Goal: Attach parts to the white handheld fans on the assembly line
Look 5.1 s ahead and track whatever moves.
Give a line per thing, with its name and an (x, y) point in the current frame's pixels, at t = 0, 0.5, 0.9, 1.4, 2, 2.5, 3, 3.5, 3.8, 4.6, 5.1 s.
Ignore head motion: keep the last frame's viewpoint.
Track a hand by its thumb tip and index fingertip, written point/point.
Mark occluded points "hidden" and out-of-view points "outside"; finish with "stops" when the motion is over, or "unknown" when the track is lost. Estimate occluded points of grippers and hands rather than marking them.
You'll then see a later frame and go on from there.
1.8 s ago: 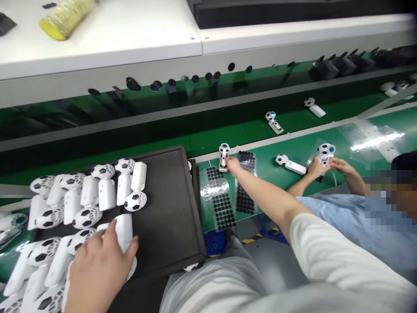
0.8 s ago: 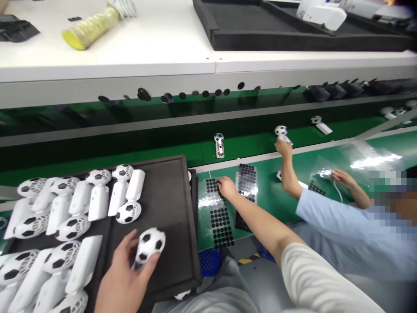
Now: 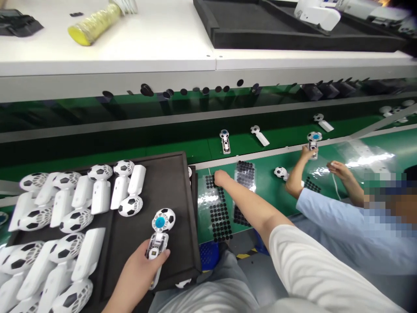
white soccer-ball handheld fan: (159, 241) (183, 213) (199, 212) (199, 215) (199, 217) (199, 217) (198, 214) (198, 213) (195, 219) (196, 212) (185, 208)
round black sticker: hidden (210, 197) (202, 223) (200, 229) (200, 230) (200, 231) (199, 231) (197, 228) (195, 227) (194, 221) (191, 225)
left hand: (166, 246)/(161, 250) (191, 227)/(182, 215) (199, 230)/(196, 211) (198, 235)/(198, 212) (197, 236)/(198, 214) (196, 237)/(198, 215) (198, 235)/(196, 215) (196, 234)/(197, 214) (198, 231)/(193, 214) (195, 218)/(197, 212) (191, 230)/(178, 214)
right hand: (212, 180)/(214, 176) (210, 197)/(209, 200) (207, 223)/(209, 227) (208, 228)/(210, 235) (209, 230)/(210, 236) (206, 230)/(206, 235) (205, 231)/(206, 235) (198, 231)/(207, 231) (209, 213)/(211, 212) (197, 220)/(198, 205) (213, 263)/(222, 262)

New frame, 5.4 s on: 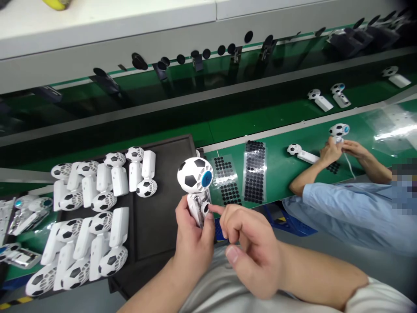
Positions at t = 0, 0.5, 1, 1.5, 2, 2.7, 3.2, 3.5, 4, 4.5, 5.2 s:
white soccer-ball handheld fan: (197, 191) (201, 194) (203, 193) (205, 189) (209, 186) (214, 191) stops
round black sticker: (206, 208) (208, 212) (208, 210) (210, 206) (211, 207) (217, 211) (218, 214) (218, 214) (219, 214) (217, 214) (214, 211)
left hand: (208, 213)/(191, 197) (209, 216)/(196, 198) (210, 214)/(196, 197) (212, 208)/(200, 194) (213, 209)/(205, 193) (216, 215)/(211, 198) (215, 219)/(210, 200) (215, 217)/(211, 199) (216, 218)/(211, 200) (216, 218)/(210, 201) (215, 213)/(207, 195)
right hand: (230, 252)/(239, 251) (230, 255)/(247, 250) (226, 222)/(243, 224) (216, 209)/(219, 209) (221, 210)/(216, 212) (227, 207)/(223, 211) (228, 211)/(223, 215) (229, 211)/(224, 216) (230, 212)/(226, 218) (228, 211)/(227, 220) (219, 208)/(227, 207)

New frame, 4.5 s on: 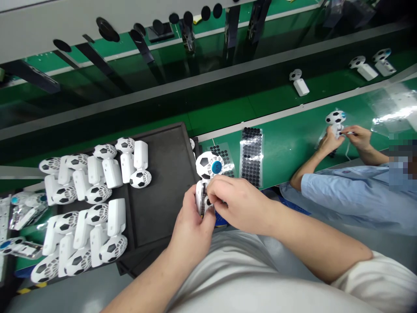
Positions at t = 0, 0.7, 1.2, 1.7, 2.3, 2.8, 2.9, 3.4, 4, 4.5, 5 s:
white soccer-ball handheld fan: (205, 181) (204, 180) (204, 172) (211, 110) stops
white soccer-ball handheld fan: (141, 164) (141, 164) (141, 164) (138, 164) (146, 176) (164, 171) (163, 171) (199, 174) (214, 177) (213, 183) (211, 183)
round black sticker: hidden hidden hidden hidden hidden hidden hidden (213, 163) (218, 188) (217, 197) (217, 200)
left hand: (209, 205)/(203, 189) (207, 201)/(200, 183) (200, 192)/(186, 169) (149, 179)/(134, 168) (157, 168)/(132, 161) (170, 180)/(164, 176) (170, 177)/(164, 173) (213, 183)/(202, 174) (219, 193)/(213, 176) (222, 200)/(214, 184) (221, 201)/(212, 185)
right hand: (220, 198)/(218, 207) (211, 196)/(219, 194) (203, 177)/(203, 173) (217, 128)/(220, 126) (214, 147)/(218, 144) (211, 147)/(215, 144) (211, 147)/(214, 146) (215, 176)/(216, 169) (222, 186)/(221, 192) (222, 194)/(220, 200) (222, 197)/(219, 202)

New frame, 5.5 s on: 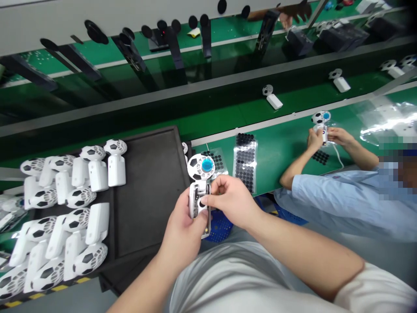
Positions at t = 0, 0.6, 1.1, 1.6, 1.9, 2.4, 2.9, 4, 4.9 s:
white soccer-ball handheld fan: (200, 190) (210, 125) (222, 119) stops
white soccer-ball handheld fan: (96, 233) hidden hidden (141, 192) (145, 181) (187, 159) (212, 171) (212, 178) (208, 175)
round black sticker: hidden hidden hidden hidden hidden (220, 183) (222, 195) (225, 217) (221, 211)
right hand: (203, 197)/(212, 195) (207, 127)/(209, 125) (207, 153)/(210, 153) (195, 159)/(200, 157) (206, 157)/(205, 158) (223, 183)/(221, 183) (226, 193)/(223, 199) (232, 214)/(226, 220) (224, 209)/(222, 216)

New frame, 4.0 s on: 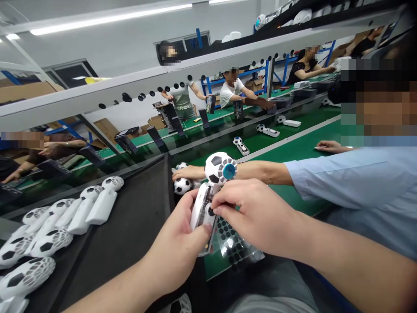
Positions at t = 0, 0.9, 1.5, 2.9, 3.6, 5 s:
white soccer-ball handheld fan: (210, 197) (208, 196) (203, 189) (206, 196) (211, 156) (223, 144)
white soccer-ball handheld fan: (105, 200) (105, 200) (105, 200) (105, 200) (109, 200) (191, 164)
round black sticker: (212, 210) (209, 210) (203, 200) (208, 209) hidden hidden
left hand: (219, 217)/(209, 191) (215, 215)/(206, 194) (212, 211)/(204, 195) (221, 216)/(208, 197) (111, 210)/(95, 215) (200, 169)/(195, 167)
right hand: (221, 206)/(213, 215) (213, 206)/(211, 217) (208, 193)/(212, 197) (213, 219)/(201, 203) (209, 159)/(212, 158) (189, 190)/(189, 189)

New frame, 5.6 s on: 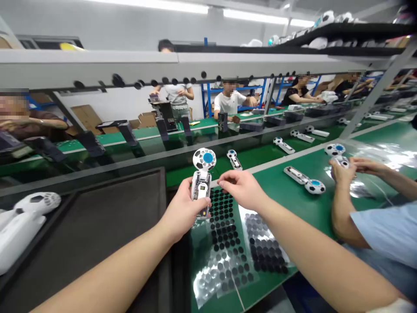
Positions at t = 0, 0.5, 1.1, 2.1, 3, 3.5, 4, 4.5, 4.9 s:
white soccer-ball handheld fan: (203, 181) (196, 174) (194, 179) (203, 185) (197, 180) (198, 178) (191, 181) (195, 181) (196, 182)
left hand: (212, 198)/(202, 182) (199, 183)/(189, 178) (202, 188)/(194, 180) (205, 195)/(199, 183) (195, 187)/(193, 182) (197, 188)/(193, 182) stops
right hand: (219, 181)/(217, 185) (215, 191)/(217, 191) (210, 187)/(212, 186) (231, 190)/(226, 196) (212, 186)/(215, 186) (211, 188)/(214, 187) (220, 192)/(222, 191) stops

